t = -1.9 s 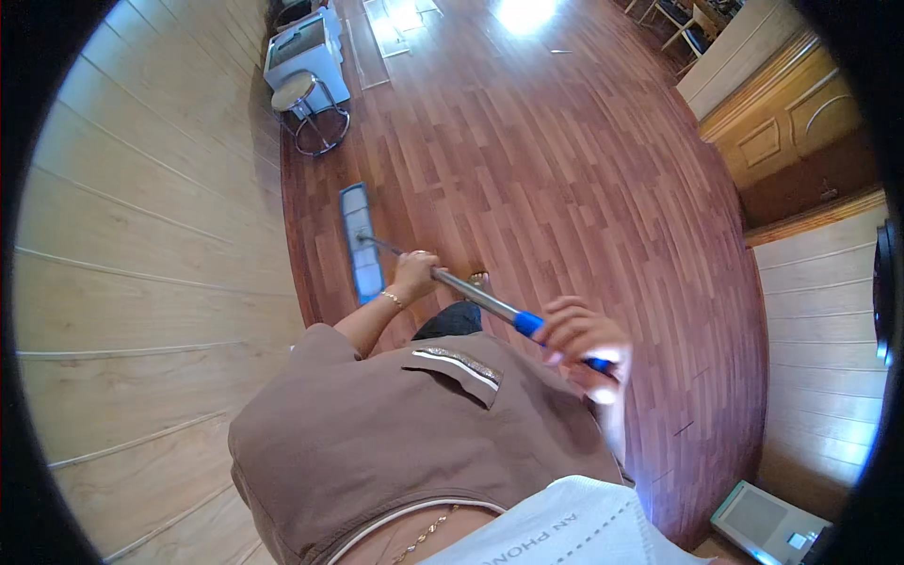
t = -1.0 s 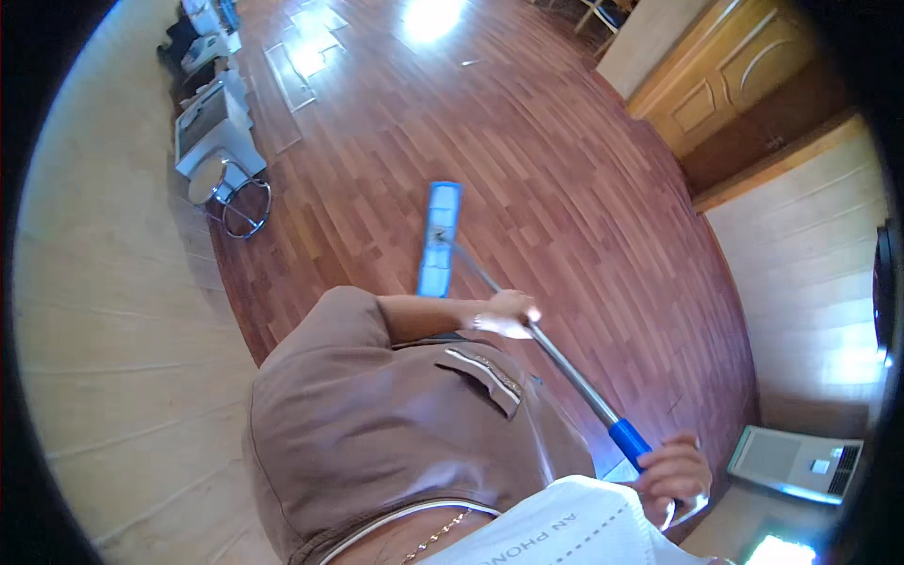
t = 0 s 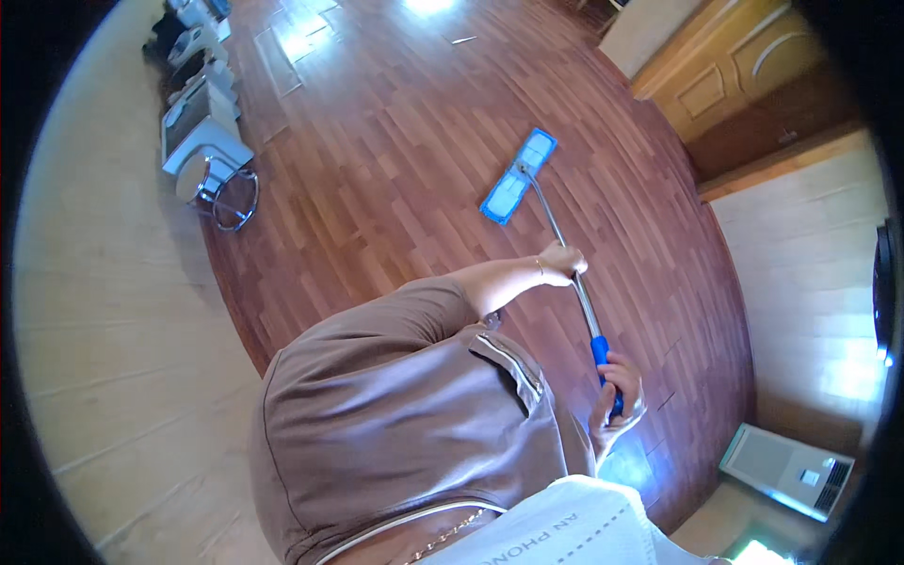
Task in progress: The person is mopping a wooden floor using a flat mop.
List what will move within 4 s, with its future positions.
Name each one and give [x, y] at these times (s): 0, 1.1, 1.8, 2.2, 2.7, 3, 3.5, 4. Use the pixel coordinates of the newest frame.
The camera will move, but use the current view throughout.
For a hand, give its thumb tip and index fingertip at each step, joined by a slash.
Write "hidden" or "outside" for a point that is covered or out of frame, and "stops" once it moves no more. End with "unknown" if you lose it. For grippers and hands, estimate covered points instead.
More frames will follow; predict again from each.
blue flat mop with metal handle: [573, 277] [347, 310] [411, 225] [431, 196] [434, 152] [467, 116] [574, 144] [600, 261]
left hand: [567, 275]/[570, 275] [363, 294]/[352, 300] [428, 224]/[414, 226] [434, 201]/[427, 197] [428, 166]/[425, 163] [458, 133]/[455, 133] [564, 167]/[563, 165] [586, 297]/[585, 300]
right hand: [610, 380]/[609, 379] [429, 349]/[428, 345] [485, 315]/[484, 299] [496, 277]/[495, 269] [500, 191]/[498, 193] [505, 143]/[505, 145] [553, 154]/[562, 154] [542, 251]/[553, 251]

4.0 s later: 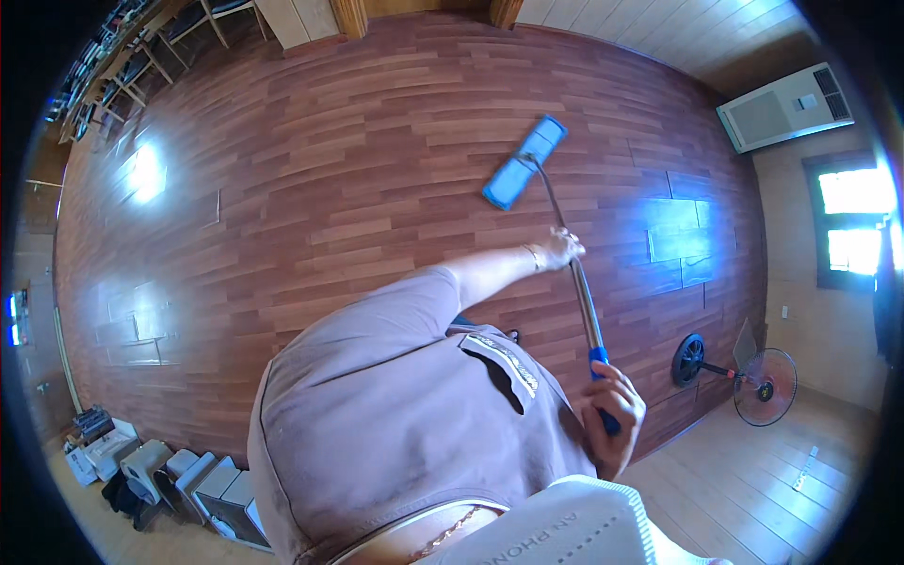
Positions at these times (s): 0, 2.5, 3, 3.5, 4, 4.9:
blue flat mop with metal handle: [575, 264] [525, 257] [453, 224] [522, 230] [616, 312] [533, 359]
left hand: [574, 257]/[575, 258] [447, 326]/[440, 254] [434, 335]/[419, 338] [489, 315]/[477, 311] [589, 351]/[594, 341] [460, 449]/[458, 439]
right hand: [588, 407]/[595, 403] [452, 374]/[459, 346] [423, 223]/[429, 215] [491, 224]/[493, 217] [580, 291]/[591, 299] [503, 327]/[519, 332]

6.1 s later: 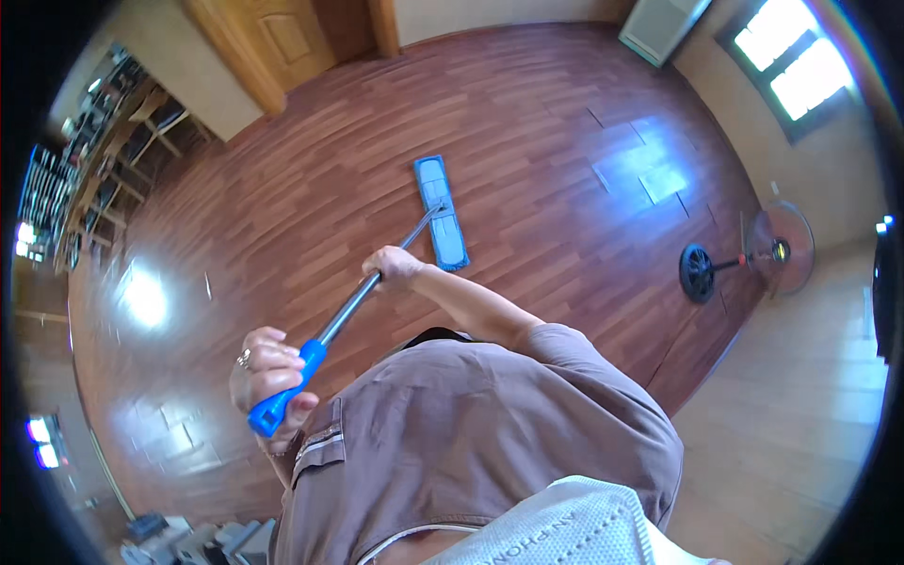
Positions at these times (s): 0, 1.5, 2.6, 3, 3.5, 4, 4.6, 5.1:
blue flat mop with metal handle: [376, 277] [580, 303] [584, 158] [508, 147] [435, 204] [421, 296] [520, 183] [610, 175]
left hand: [325, 410]/[298, 380] [557, 245]/[572, 235] [589, 183]/[583, 170] [547, 188]/[537, 174] [543, 218]/[527, 220] [588, 337]/[546, 333] [590, 277]/[555, 232] [610, 179]/[598, 171]
right hand: [371, 286]/[377, 279] [562, 319]/[567, 326] [565, 174]/[570, 170] [487, 169]/[488, 164] [416, 243]/[414, 229] [413, 325]/[408, 322] [496, 225]/[496, 216] [586, 199]/[592, 200]

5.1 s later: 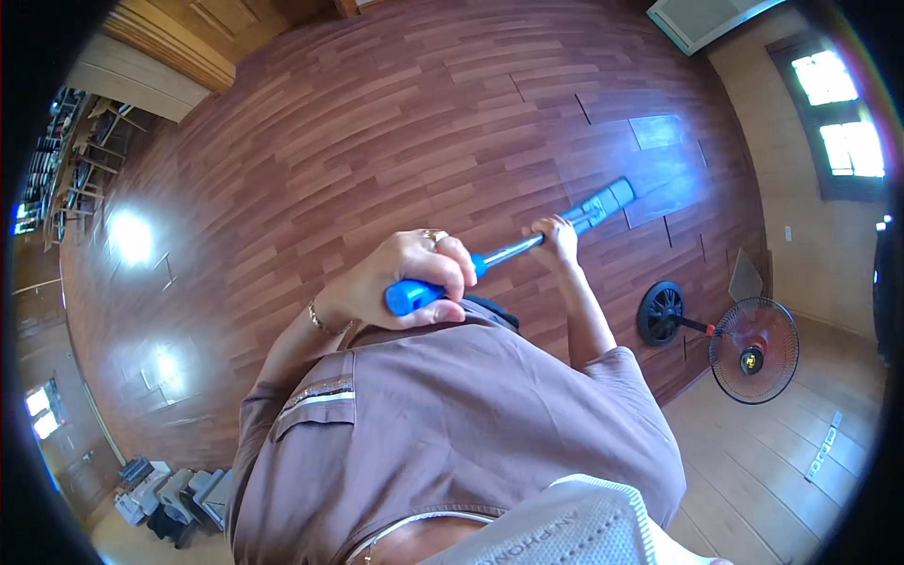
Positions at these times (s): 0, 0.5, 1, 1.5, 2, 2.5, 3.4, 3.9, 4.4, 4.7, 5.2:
blue flat mop with metal handle: [537, 240] [547, 299] [468, 271] [357, 289] [428, 210] [344, 221] [336, 445] [395, 464] [342, 425] [362, 364] [577, 352]
left hand: [462, 319]/[450, 302] [503, 378]/[493, 361] [492, 423]/[467, 407] [482, 304]/[450, 288] [467, 184]/[456, 172] [378, 186]/[376, 179] [336, 400]/[343, 408] [398, 429]/[405, 436] [353, 378]/[354, 389] [382, 326]/[371, 335] [566, 332]/[567, 327]
right hand: [526, 234]/[533, 237] [545, 283]/[551, 279] [484, 238]/[492, 232] [511, 208]/[505, 184] [536, 349]/[551, 310] [406, 318]/[417, 291] [337, 462]/[335, 454] [380, 460]/[382, 450] [397, 450]/[400, 444] [475, 427]/[481, 422] [679, 479]/[682, 481]

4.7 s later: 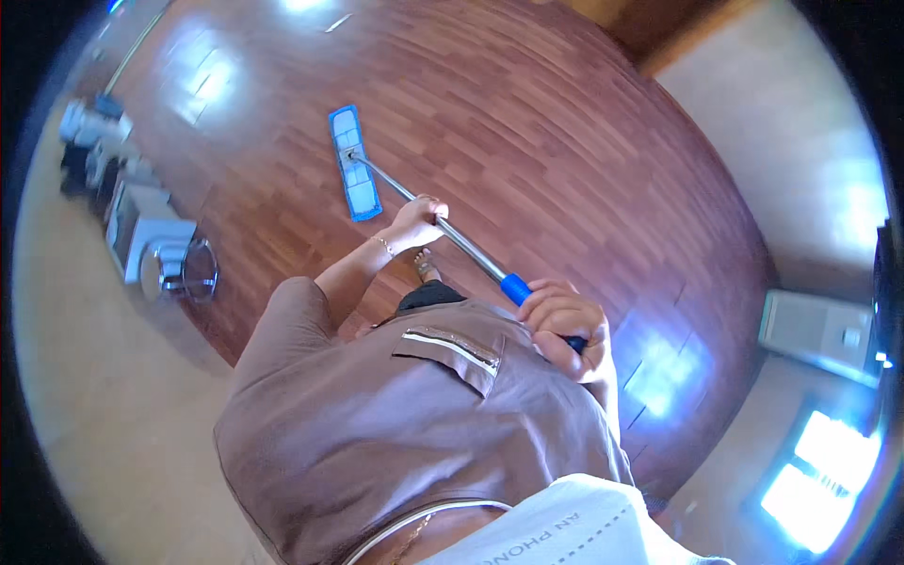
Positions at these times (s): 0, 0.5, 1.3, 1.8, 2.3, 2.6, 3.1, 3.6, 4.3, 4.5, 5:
blue flat mop with metal handle: [442, 225] [580, 387] [565, 440] [513, 350] [363, 320] [322, 330] [365, 310] [535, 295] [481, 170] [417, 133] [297, 154]
left hand: [450, 229]/[436, 224] [561, 375]/[565, 372] [557, 429]/[562, 427] [531, 339]/[515, 329] [400, 296]/[394, 295] [348, 306]/[341, 312] [395, 300]/[385, 299] [533, 300]/[528, 288] [500, 180]/[498, 174] [440, 143]/[442, 138] [324, 155]/[315, 156]
right hand: [538, 345]/[544, 346] [592, 545]/[591, 548] outside outside/[607, 546] [540, 462]/[499, 421] [402, 358]/[394, 347] [485, 364]/[472, 354] [635, 418]/[632, 397] [548, 262]/[554, 259] [449, 195]/[454, 195] [329, 185]/[323, 182]

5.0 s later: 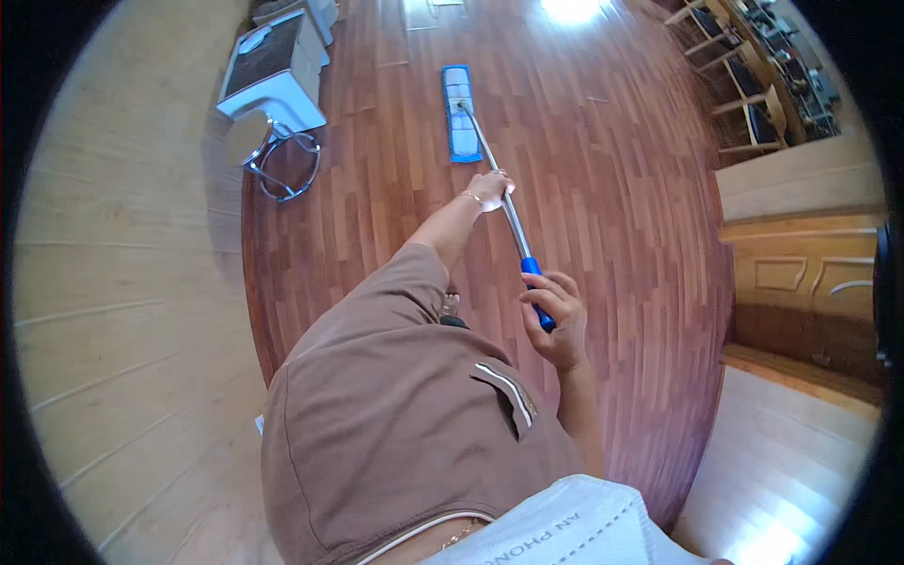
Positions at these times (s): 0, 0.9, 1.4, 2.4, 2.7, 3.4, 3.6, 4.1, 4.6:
blue flat mop with metal handle: [507, 201] [460, 331] [376, 313] [502, 319] [456, 297] [539, 291] [570, 334] [582, 445] [484, 474]
left hand: [506, 202]/[501, 195] [471, 304]/[456, 304] [387, 283]/[377, 287] [460, 364]/[501, 268] [425, 472]/[421, 452] [422, 455]/[432, 404] [446, 442]/[476, 418] [573, 480]/[601, 463] [550, 474]/[556, 470]
right hand: [529, 306]/[528, 299] [597, 475]/[588, 441] [462, 384]/[464, 381] [482, 394]/[480, 377] [445, 275]/[454, 264] [498, 258]/[501, 258] [531, 285]/[534, 297] [555, 390]/[548, 403] [470, 434]/[461, 438]

